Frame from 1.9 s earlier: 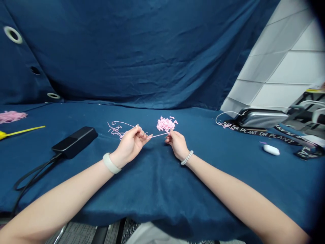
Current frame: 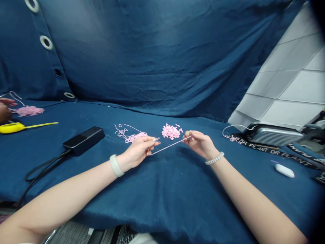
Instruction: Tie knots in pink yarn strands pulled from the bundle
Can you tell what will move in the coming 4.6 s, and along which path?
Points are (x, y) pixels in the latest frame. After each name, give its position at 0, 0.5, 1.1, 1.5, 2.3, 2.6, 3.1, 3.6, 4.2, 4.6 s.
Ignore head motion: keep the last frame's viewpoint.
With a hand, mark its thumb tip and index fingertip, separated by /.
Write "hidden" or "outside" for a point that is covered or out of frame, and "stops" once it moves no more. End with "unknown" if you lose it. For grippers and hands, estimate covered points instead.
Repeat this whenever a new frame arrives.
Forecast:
pink yarn strand: (169, 146) (166, 154) (158, 161) (159, 160) (161, 161) (159, 163) (157, 155) (158, 154) (160, 158) (160, 163)
left hand: (158, 142)/(157, 141) (155, 142)/(154, 144) (158, 143)/(155, 145) (162, 149)/(161, 151) (165, 157)/(165, 159) (165, 155)/(160, 156) (159, 143)/(157, 146) (159, 144)/(156, 146) (164, 150)/(160, 154) (167, 156)/(163, 160)
right hand: (191, 134)/(194, 140) (187, 127)/(186, 133) (166, 145)/(166, 146) (168, 145)/(168, 152) (161, 154)/(168, 160) (161, 151)/(165, 159) (156, 160)/(156, 168) (164, 152)/(163, 155) (167, 148)/(170, 154) (166, 150)/(169, 157)

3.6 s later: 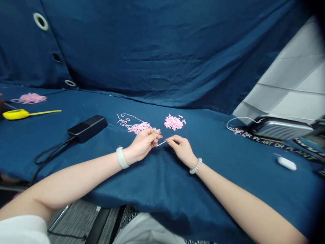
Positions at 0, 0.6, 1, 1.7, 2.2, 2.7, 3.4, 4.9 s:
pink yarn strand: (161, 143) (162, 147) (162, 151) (161, 152) (165, 153) (165, 156) (166, 151) (164, 152)
left hand: (162, 133)/(159, 135) (167, 139)/(162, 143) (169, 145)/(165, 148) (170, 145)/(164, 151) (172, 150)/(166, 155) (173, 153)/(167, 159) (172, 147)/(169, 153) (172, 150)/(169, 155)
right hand: (166, 141)/(165, 144) (170, 137)/(172, 143) (169, 139)/(171, 146) (168, 139)/(169, 146) (170, 140)/(171, 148) (169, 145)/(171, 151) (169, 144)/(173, 153) (168, 147)/(166, 151)

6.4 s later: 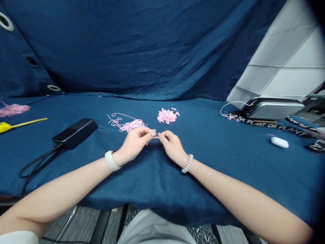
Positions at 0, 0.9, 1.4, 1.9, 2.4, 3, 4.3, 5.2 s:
pink yarn strand: (155, 137) (160, 145) (161, 146) (161, 141) (161, 142) (160, 143) (160, 141) (158, 140)
left hand: (157, 134)/(155, 137) (163, 146)/(160, 147) (163, 147)/(161, 149) (161, 145)/(158, 145) (162, 145)/(160, 146) (162, 145)/(159, 145) (161, 143)/(157, 144) (158, 140)/(155, 141)
right hand: (159, 134)/(161, 142) (161, 129)/(162, 146) (159, 142)/(166, 148) (163, 129)/(164, 140) (161, 136)/(164, 142) (163, 140)/(161, 144) (161, 130)/(163, 146) (161, 136)/(162, 142)

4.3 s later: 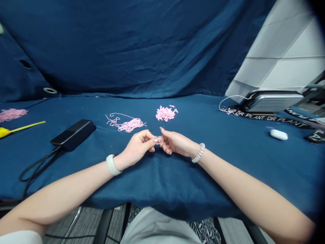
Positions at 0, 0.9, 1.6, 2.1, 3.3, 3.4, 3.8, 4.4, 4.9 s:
pink yarn strand: (158, 139) (156, 138) (153, 135) (157, 141) (157, 140) (157, 140) (159, 135) stops
left hand: (159, 141)/(155, 142) (156, 138)/(154, 139) (155, 135)/(151, 137) (159, 141)/(156, 143) (153, 138)/(152, 136) (154, 139)/(153, 137) (155, 136)/(157, 135) (158, 139)/(158, 139) (157, 138)/(155, 139)
right hand: (159, 128)/(161, 144) (159, 134)/(160, 140) (162, 135)/(156, 135) (160, 143)/(157, 145) (162, 141)/(158, 144) (161, 141)/(158, 143) (162, 134)/(157, 135) (160, 137)/(156, 136) (161, 137)/(160, 141)

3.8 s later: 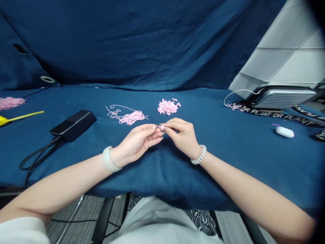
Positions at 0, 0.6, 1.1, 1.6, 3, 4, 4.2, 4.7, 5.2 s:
pink yarn strand: hidden hidden hidden hidden hidden hidden (141, 113) (141, 108) (144, 100)
right hand: (165, 127)/(160, 128) (162, 130)/(158, 128) (163, 130)/(162, 134) (164, 129)/(166, 135) (145, 118)/(147, 116) (147, 88)/(147, 96) (144, 108)/(146, 111) (145, 100)/(147, 106) (149, 60)/(148, 71)

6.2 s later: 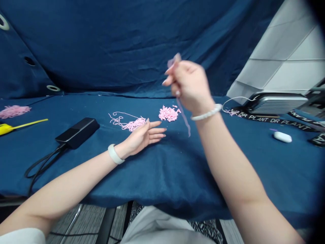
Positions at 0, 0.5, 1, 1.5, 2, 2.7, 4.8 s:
pink yarn strand: (182, 110) (140, 112) (141, 117) (139, 116) (144, 123) (153, 135) (153, 135)
left hand: (149, 120)/(161, 123) (133, 110)/(134, 108) (125, 106)/(123, 105) (130, 104)/(125, 98) (135, 107)/(136, 110) (155, 129)/(155, 126) (153, 128)/(152, 134)
right hand: (173, 56)/(170, 73) (137, 96)/(142, 103) (151, 111)/(154, 116) (151, 118)/(153, 123) (154, 113)/(156, 119) (155, 120)/(157, 129) unknown

